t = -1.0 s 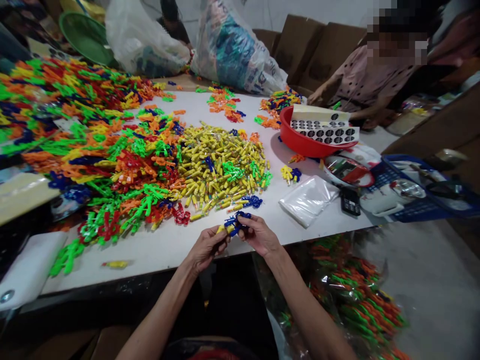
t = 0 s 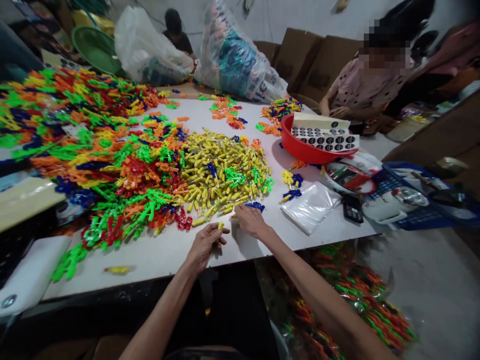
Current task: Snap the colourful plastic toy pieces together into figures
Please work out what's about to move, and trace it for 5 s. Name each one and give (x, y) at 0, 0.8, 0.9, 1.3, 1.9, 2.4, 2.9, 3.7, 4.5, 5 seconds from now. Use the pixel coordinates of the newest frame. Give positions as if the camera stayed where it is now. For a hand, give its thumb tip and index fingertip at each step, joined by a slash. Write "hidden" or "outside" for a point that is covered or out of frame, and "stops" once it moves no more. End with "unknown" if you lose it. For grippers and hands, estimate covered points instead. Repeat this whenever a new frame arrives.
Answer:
red toy figure piece: (183, 220) (183, 220) (183, 220) (183, 220) (183, 220) (192, 217) (201, 239) (214, 243) (228, 234) (279, 197)
yellow plastic peg: (221, 227) (220, 231) (218, 229) (207, 229) (187, 239) (171, 237) (195, 240) (211, 241) (226, 232) (274, 196)
yellow plastic peg: hidden hidden hidden hidden hidden (160, 240) (180, 242) (197, 240) (206, 230) (228, 247)
left hand: (226, 229)/(225, 228) (228, 232)/(227, 229) (226, 230)/(226, 227) (217, 230)/(214, 228) (200, 237)/(198, 233) (175, 239)/(174, 238) (193, 242)/(196, 240) (214, 244)/(214, 241) (227, 232)/(224, 235) (231, 244)/(237, 242)
right hand: (242, 219)/(234, 215) (232, 238)/(220, 232) (229, 240)/(218, 230) (216, 239)/(209, 232) (201, 236)/(197, 237) (191, 218)/(195, 215) (199, 234)/(196, 232) (213, 234)/(213, 238) (226, 228)/(227, 230) (268, 193)/(269, 187)

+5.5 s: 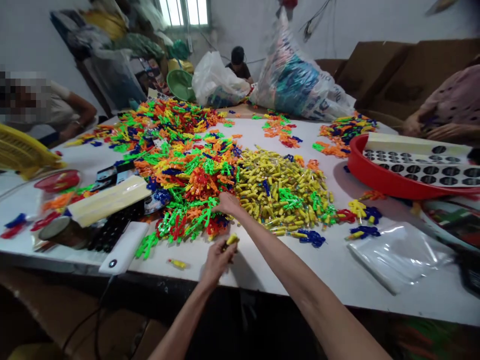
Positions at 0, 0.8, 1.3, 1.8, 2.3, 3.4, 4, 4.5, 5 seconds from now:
green toy figure piece: (212, 204) (233, 202) (262, 233) (264, 249) (321, 230) (369, 228) stops
yellow plastic peg: (233, 240) (225, 237) (243, 241) (257, 255) (300, 234) (357, 237) stops
yellow toy figure piece: hidden hidden hidden hidden hidden (259, 220) (265, 240) (283, 248) hidden
yellow plastic peg: hidden (216, 239) (235, 240) (249, 239) (262, 238) (248, 243) (257, 250) (275, 260) hidden
yellow plastic peg: (178, 264) (178, 264) (178, 264) (178, 264) (178, 264) (178, 264) (178, 264) (178, 264) (190, 264)
left hand: (239, 243)/(237, 247) (226, 243)/(222, 240) (243, 244)/(241, 243) (256, 253)/(254, 262) (271, 242)/(270, 243) (249, 247)/(249, 245) (258, 255)/(259, 255) (271, 263)/(273, 262) (190, 266)/(192, 264)
right hand: (213, 210)/(220, 206) (229, 205)/(236, 202) (263, 229)/(267, 237) (267, 248)/(269, 254) (321, 231)/(324, 239) (257, 230)/(259, 233) (262, 243)/(261, 245) (279, 249)/(283, 253) (275, 228)/(278, 226)

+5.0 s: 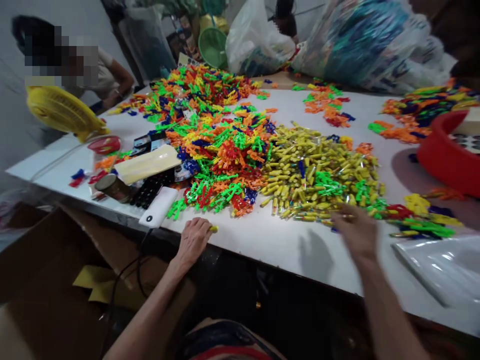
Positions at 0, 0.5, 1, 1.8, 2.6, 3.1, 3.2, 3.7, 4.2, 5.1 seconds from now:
yellow plastic peg: (212, 229) (237, 216) (260, 226) (292, 227) hidden hidden hidden hidden hidden hidden
orange toy figure piece: hidden (250, 202) (272, 223) (306, 225) outside stops
blue toy figure piece: hidden hidden (267, 197) (267, 197) (269, 209) (283, 218) (288, 222) (306, 236) (426, 214) (426, 214)
yellow plastic peg: hidden hidden hidden hidden (284, 202) (290, 207) (288, 213) (302, 228) hidden hidden
left hand: (212, 231)/(214, 229) (238, 218)/(237, 218) (258, 224)/(256, 229) (286, 225)/(286, 231) (270, 207)/(262, 210) (279, 218)/(275, 216) (282, 221)/(278, 219) (293, 233)/(289, 231) (246, 192)/(244, 183) (285, 209)/(277, 206)
right hand: (305, 208)/(308, 207) (249, 203)/(257, 201) (273, 216)/(271, 217) (304, 220)/(301, 220) (292, 209)/(283, 205) (299, 202)/(298, 201) (299, 208)/(297, 206) (308, 223)/(308, 223) (429, 215)/(440, 212) (299, 217)/(294, 220)

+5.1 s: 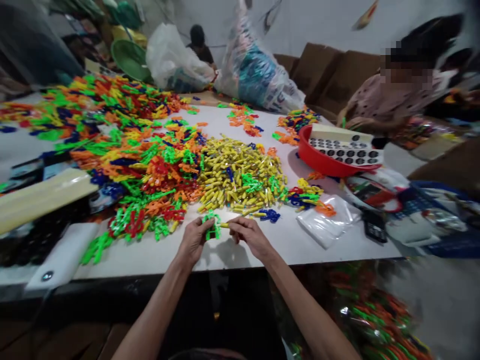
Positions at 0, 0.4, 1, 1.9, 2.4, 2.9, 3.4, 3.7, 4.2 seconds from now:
green toy figure piece: (212, 223) (213, 227) (221, 234) (305, 213) stops
yellow plastic peg: (226, 226) (227, 233) (228, 238) hidden hidden hidden hidden hidden hidden
red toy figure piece: hidden hidden hidden (179, 213) (202, 222) (219, 239) (225, 243) (234, 234) (296, 193)
yellow plastic peg: hidden hidden hidden (259, 214) (232, 222) (227, 232) (229, 240) (247, 233) hidden
green toy figure piece: hidden hidden hidden hidden (161, 231) (161, 231) (161, 231) (161, 231) (165, 221)
left hand: (216, 221)/(212, 219) (213, 225)/(208, 224) (221, 230)/(218, 230) (178, 215)/(174, 206) (201, 221)/(198, 220) (218, 235)/(217, 231) (222, 240)/(222, 237) (223, 236)/(222, 227) (170, 229)/(158, 217)
right hand: (228, 225)/(227, 228) (233, 231)/(231, 234) (234, 235)/(232, 237) (268, 216)/(263, 212) (236, 218)/(237, 216) (233, 229)/(233, 229) (234, 237)/(234, 238) (255, 226)/(256, 226) (254, 215)/(247, 214)

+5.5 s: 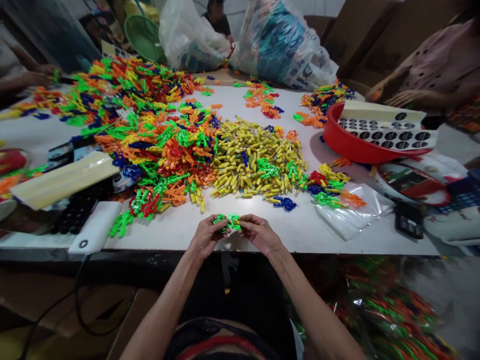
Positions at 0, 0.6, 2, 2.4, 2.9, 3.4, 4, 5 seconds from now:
green toy figure piece: (228, 222) (235, 226) (324, 202) (324, 202) (324, 202) (324, 202) (324, 202) hidden
green toy figure piece: hidden hidden hidden hidden (224, 210) (225, 210) (230, 216) (324, 204)
yellow plastic peg: hidden hidden (200, 202) (222, 211) (235, 213) (236, 217) (236, 216) hidden
left hand: (230, 221)/(225, 220) (233, 223)/(231, 223) (193, 186)/(191, 178) (192, 190)/(193, 187) (225, 206)/(218, 204) (228, 212)/(219, 209) (231, 213)/(228, 213) (184, 206)/(174, 201)
right hand: (241, 223)/(240, 220) (244, 222)/(244, 222) (202, 208)/(203, 201) (231, 214)/(228, 208) (241, 214)/(243, 216) (245, 216)/(249, 216) (243, 217)/(244, 213) (270, 196)/(272, 192)

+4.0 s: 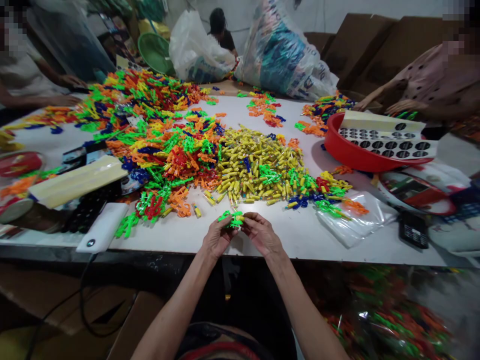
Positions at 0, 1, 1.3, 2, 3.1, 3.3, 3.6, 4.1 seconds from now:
green toy figure piece: (233, 219) (327, 210) stops
orange toy figure piece: (181, 205) (182, 205) (181, 206) (224, 225) hidden hidden hidden hidden
yellow plastic peg: hidden (238, 216) (234, 211) (231, 223) hidden hidden hidden hidden
orange toy figure piece: hidden hidden hidden hidden (183, 194) (192, 218) (199, 224) (218, 228)
yellow plastic peg: hidden hidden hidden hidden (204, 198) (208, 198) (212, 216) (225, 225)
left hand: (234, 217)/(231, 216) (189, 208)/(179, 203) (186, 208)/(187, 206) (225, 222)/(222, 226) (186, 199)/(187, 201) (196, 209)/(193, 214) (206, 219)/(205, 224) (222, 228)/(222, 232)
right hand: (246, 220)/(247, 217) (273, 201)/(275, 197) (235, 219)/(233, 214) (236, 220)/(237, 218) (211, 202)/(210, 198) (213, 200)/(213, 196) (217, 209)/(218, 215) (231, 220)/(229, 223)

